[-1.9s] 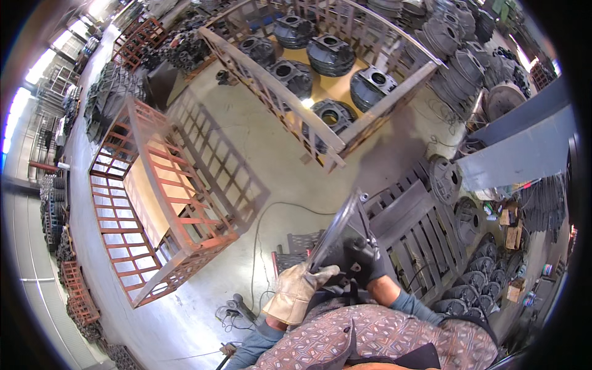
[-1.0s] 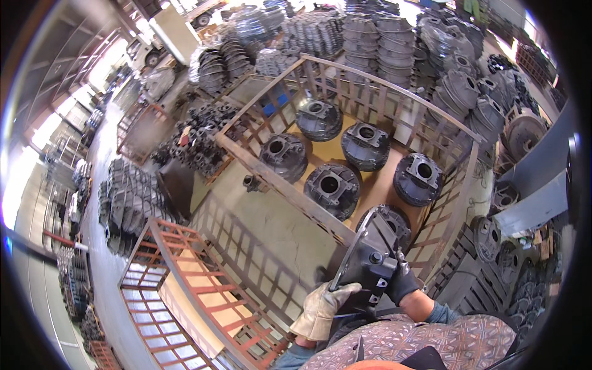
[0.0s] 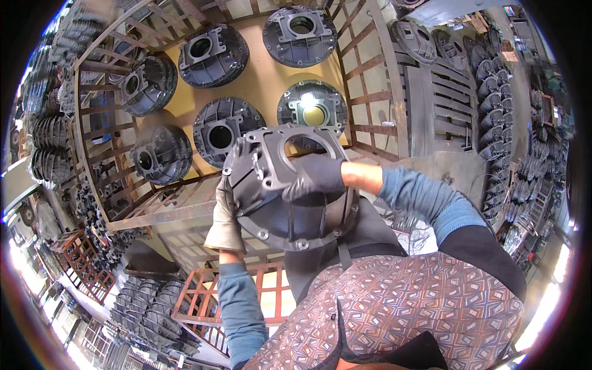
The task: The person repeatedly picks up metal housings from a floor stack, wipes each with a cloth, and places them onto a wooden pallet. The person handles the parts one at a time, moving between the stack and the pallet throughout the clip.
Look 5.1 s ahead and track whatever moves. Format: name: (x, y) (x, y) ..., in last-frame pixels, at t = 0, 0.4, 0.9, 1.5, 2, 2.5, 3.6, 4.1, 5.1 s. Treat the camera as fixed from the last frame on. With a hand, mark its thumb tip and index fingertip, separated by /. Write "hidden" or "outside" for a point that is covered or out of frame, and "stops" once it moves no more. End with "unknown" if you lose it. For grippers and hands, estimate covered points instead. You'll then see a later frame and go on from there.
dark gray bell-shaped metal housing: (290, 183) (318, 138) (320, 125) (312, 126) (312, 126) (311, 126) (313, 123) (312, 118) (311, 124)
left hand: (220, 180)/(230, 170) (260, 168)/(250, 170) (259, 171)/(256, 179) (259, 182)/(256, 179) (262, 182)/(256, 182) (264, 177)/(259, 184) (259, 194)/(254, 184) (259, 183)/(257, 178) (256, 173)/(258, 183)
right hand: (285, 198)/(285, 183) (308, 137)/(314, 129) (312, 124)/(314, 119) (309, 134)/(308, 132) (292, 127)/(299, 126) (293, 126)/(299, 126) (307, 135)/(310, 130) (321, 127)/(325, 127) (294, 126)/(302, 125)

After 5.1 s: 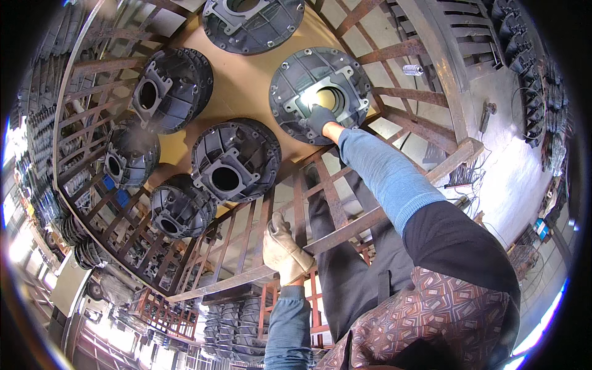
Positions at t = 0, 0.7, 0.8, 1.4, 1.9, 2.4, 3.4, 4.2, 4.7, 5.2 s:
dark gray bell-shaped metal housing: (320, 96) (318, 96) (321, 93) (319, 94) (321, 95) (307, 89) (307, 89) (307, 89) hidden hidden
left hand: (277, 221)/(286, 226) (284, 218)/(285, 230) (284, 215)/(287, 226) (288, 227)/(282, 220) (286, 214)/(285, 218) (273, 212)/(270, 207) (295, 233)/(292, 233) (413, 114)/(408, 113) (457, 105)/(451, 104) (444, 71)/(437, 67)
right hand: (301, 119)/(310, 112) (299, 121)/(310, 115) (301, 118)/(310, 111) (338, 89)/(345, 85) (340, 112)/(347, 107) (414, 233)/(416, 228) (429, 235)/(426, 238) (432, 216)/(426, 219) (471, 199)/(467, 200) (459, 196)/(456, 195)

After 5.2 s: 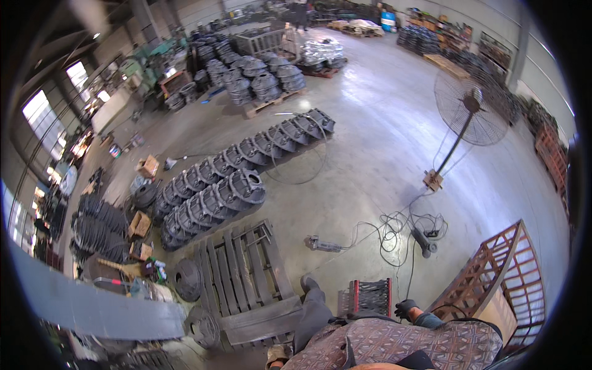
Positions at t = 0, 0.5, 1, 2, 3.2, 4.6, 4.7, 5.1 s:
left hand: (286, 346)/(285, 347) (262, 302)/(266, 305) (284, 260)/(287, 264) (275, 265)/(277, 269) (291, 292)/(296, 293) (359, 344)/(359, 340) (360, 343)/(362, 339) (345, 336)/(347, 333)
right hand: (397, 304)/(396, 308) (376, 275)/(374, 279) (372, 264)/(372, 270) (383, 281)/(384, 282) (365, 227)/(367, 231) (363, 221)/(367, 223) (362, 221)/(366, 223) (351, 223)/(354, 223)

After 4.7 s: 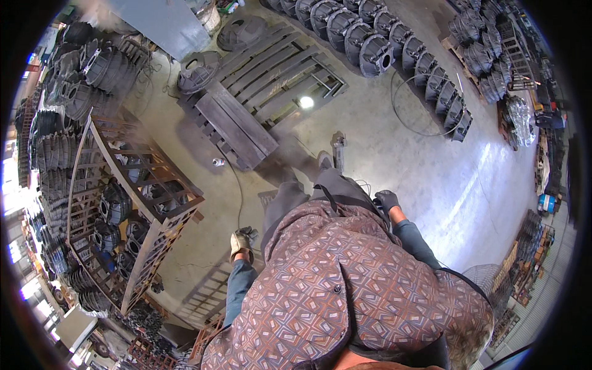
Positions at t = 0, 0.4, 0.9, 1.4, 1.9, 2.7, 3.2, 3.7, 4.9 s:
green air blow gun with long nozzle and hose: (462, 92) (462, 92) (462, 92) (462, 92) (462, 92) (466, 99) (478, 104) (468, 113) (473, 110)
left hand: (245, 227)/(250, 226) (249, 210)/(253, 210) (249, 186)/(248, 186) (290, 101)/(290, 101) (352, 64)/(349, 63) (446, 126)/(440, 126) (466, 106)/(461, 106) (460, 107)/(457, 109) (482, 113)/(480, 109)
right hand: (375, 192)/(373, 196) (372, 180)/(371, 183) (377, 165)/(375, 169) (398, 163)/(395, 164) (429, 169)/(426, 169) (445, 126)/(444, 129) (461, 119)/(461, 118) (459, 130)/(457, 129) (467, 169)/(464, 170)

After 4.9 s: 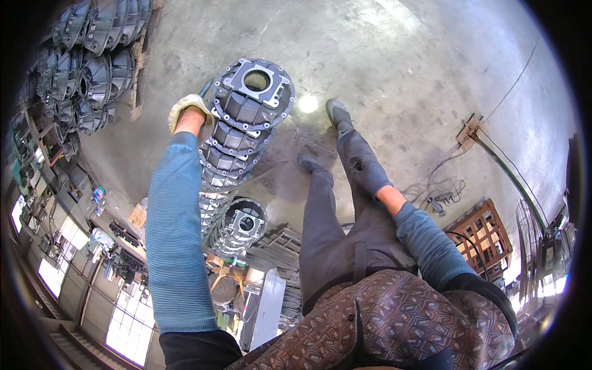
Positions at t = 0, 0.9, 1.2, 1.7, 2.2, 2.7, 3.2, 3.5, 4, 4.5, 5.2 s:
green air blow gun with long nozzle and hose: (204, 92) (209, 93) (212, 93) (210, 98) (218, 107) (218, 109) (237, 125) (234, 126) (255, 135) (262, 137) (263, 156)
left hand: (198, 106)/(192, 105) (205, 101)/(202, 103) (214, 100)/(211, 101) (212, 108)/(205, 111) (219, 117)/(215, 121) (220, 118)/(216, 121) (228, 139)/(222, 139) (223, 142)/(220, 141) (246, 149)/(243, 145) (252, 149)/(250, 149) (265, 166)/(261, 171)
right hand: (352, 170)/(353, 160) (365, 164)/(367, 158) (365, 165)/(368, 158) (367, 160)/(369, 154) (370, 162)/(373, 156) (361, 168)/(365, 161) (354, 178)/(359, 171) (351, 182)/(357, 174) (347, 183)/(352, 176) (343, 180)/(347, 173) (351, 179)/(354, 174)

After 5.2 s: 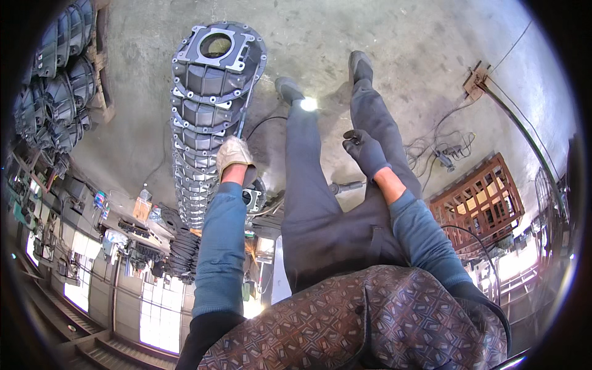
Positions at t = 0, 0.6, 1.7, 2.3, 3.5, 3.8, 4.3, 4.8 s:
green air blow gun with long nozzle and hose: (240, 128) (244, 140) (242, 155) (239, 146) (249, 96) (249, 87) (242, 93) (238, 107)
left hand: (242, 140)/(239, 146) (250, 155)/(247, 158) (250, 165)/(255, 170) (248, 158)/(252, 160) (246, 106)/(237, 105) (246, 99)/(237, 99) (243, 108)/(236, 109) (242, 119)/(235, 122)
right hand: (345, 143)/(347, 135) (359, 141)/(359, 135) (363, 145)/(362, 137) (361, 146)/(359, 138) (361, 149)/(359, 143) (362, 148)/(359, 141) (365, 151)/(361, 141) (359, 147)/(356, 141)

